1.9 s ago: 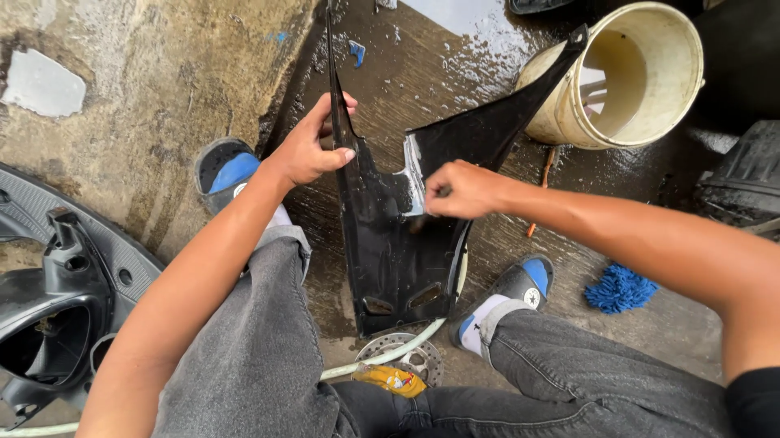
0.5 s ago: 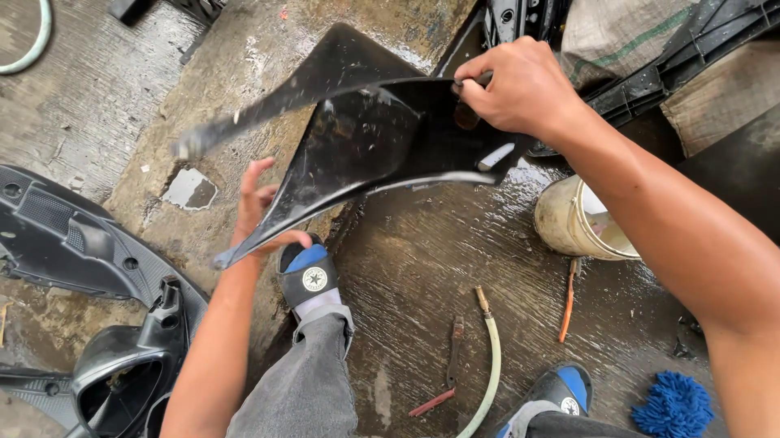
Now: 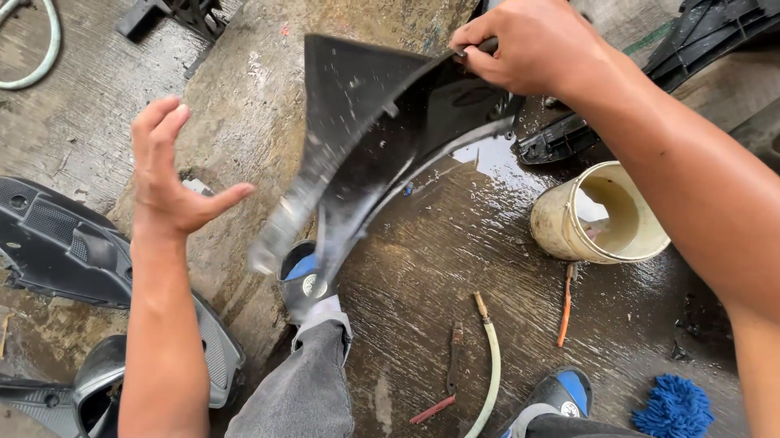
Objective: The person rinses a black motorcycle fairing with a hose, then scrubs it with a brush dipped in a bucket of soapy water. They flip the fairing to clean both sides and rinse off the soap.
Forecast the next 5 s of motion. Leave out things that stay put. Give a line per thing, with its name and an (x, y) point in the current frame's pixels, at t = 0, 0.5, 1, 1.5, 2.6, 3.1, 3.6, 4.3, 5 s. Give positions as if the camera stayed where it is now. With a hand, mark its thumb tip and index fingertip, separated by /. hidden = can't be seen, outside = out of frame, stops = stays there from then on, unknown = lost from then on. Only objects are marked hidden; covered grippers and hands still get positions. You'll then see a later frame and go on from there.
black motorcycle fairing: (384, 131) (464, 190) (475, 189) (454, 174) (444, 176) (445, 177) (445, 176) (444, 184) (449, 176)
small black-handled brush: (473, 61) (486, 113) (495, 150) (610, 191) (459, 207) (451, 220) (446, 211) (445, 226) (434, 210)
left hand: (257, 183)/(192, 108) (435, 295)/(468, 263) (435, 276)/(434, 258) (406, 256)/(411, 233) (375, 257)/(417, 196) (379, 256)/(421, 200) (379, 255)/(421, 202) (373, 251)/(421, 196) (378, 239)/(422, 202)
right hand: (478, 49)/(465, 39) (475, 143)/(464, 137) (486, 146)/(476, 122) (628, 170)/(627, 181) (467, 217)/(471, 208) (454, 227)/(452, 223) (441, 218)/(441, 213) (445, 235)/(442, 232) (425, 217)/(426, 213)

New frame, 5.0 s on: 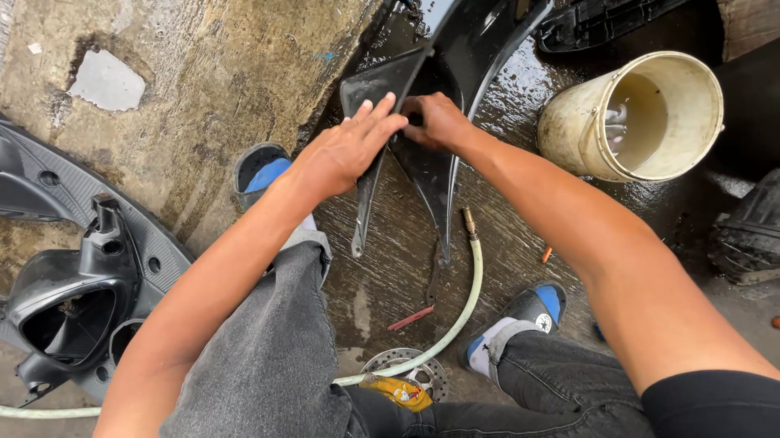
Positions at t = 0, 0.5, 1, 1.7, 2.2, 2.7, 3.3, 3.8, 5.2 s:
black motorcycle fairing: (436, 75) (441, 78) (444, 79) (442, 81) (444, 90) (444, 90) (449, 82) (448, 83) (446, 88)
small black-handled brush: (413, 119) (408, 123) (408, 125) (419, 126) (428, 150) (434, 134) (435, 117) (441, 118) (457, 132)
left hand: (345, 161)/(400, 113) (351, 173)/(400, 113) (344, 173)/(397, 115) (353, 159)/(400, 129) (349, 162)/(400, 129) (347, 169)/(400, 127) (352, 168)/(403, 126) (350, 167)/(403, 126) (357, 160)/(405, 133)
right hand: (403, 128)/(404, 122) (403, 132)/(405, 127) (403, 138)/(405, 130) (416, 137)/(415, 132) (428, 159)/(426, 153) (435, 143)/(438, 136) (430, 125)/(435, 114) (433, 126)/(438, 114) (459, 144)/(456, 137)

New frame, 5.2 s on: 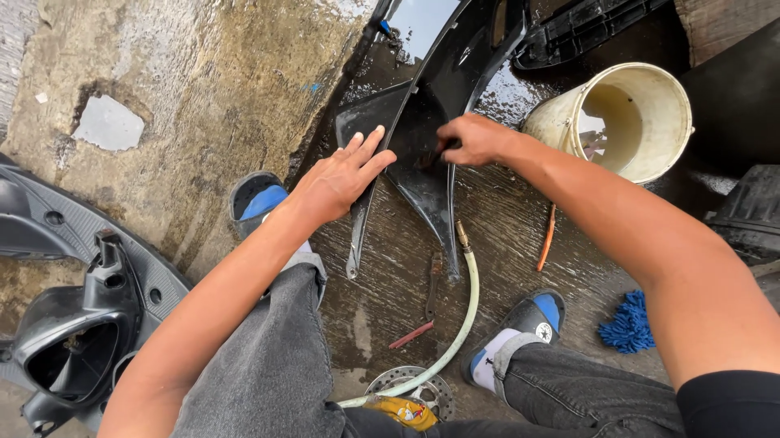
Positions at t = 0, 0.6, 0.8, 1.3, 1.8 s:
small black-handled brush: (444, 147) (453, 138) (458, 152) (466, 130) (463, 170)
right hand: (446, 158)/(443, 152) (458, 145)/(455, 141) (465, 160)/(464, 155) (470, 139)/(469, 134) (476, 172)/(471, 177)

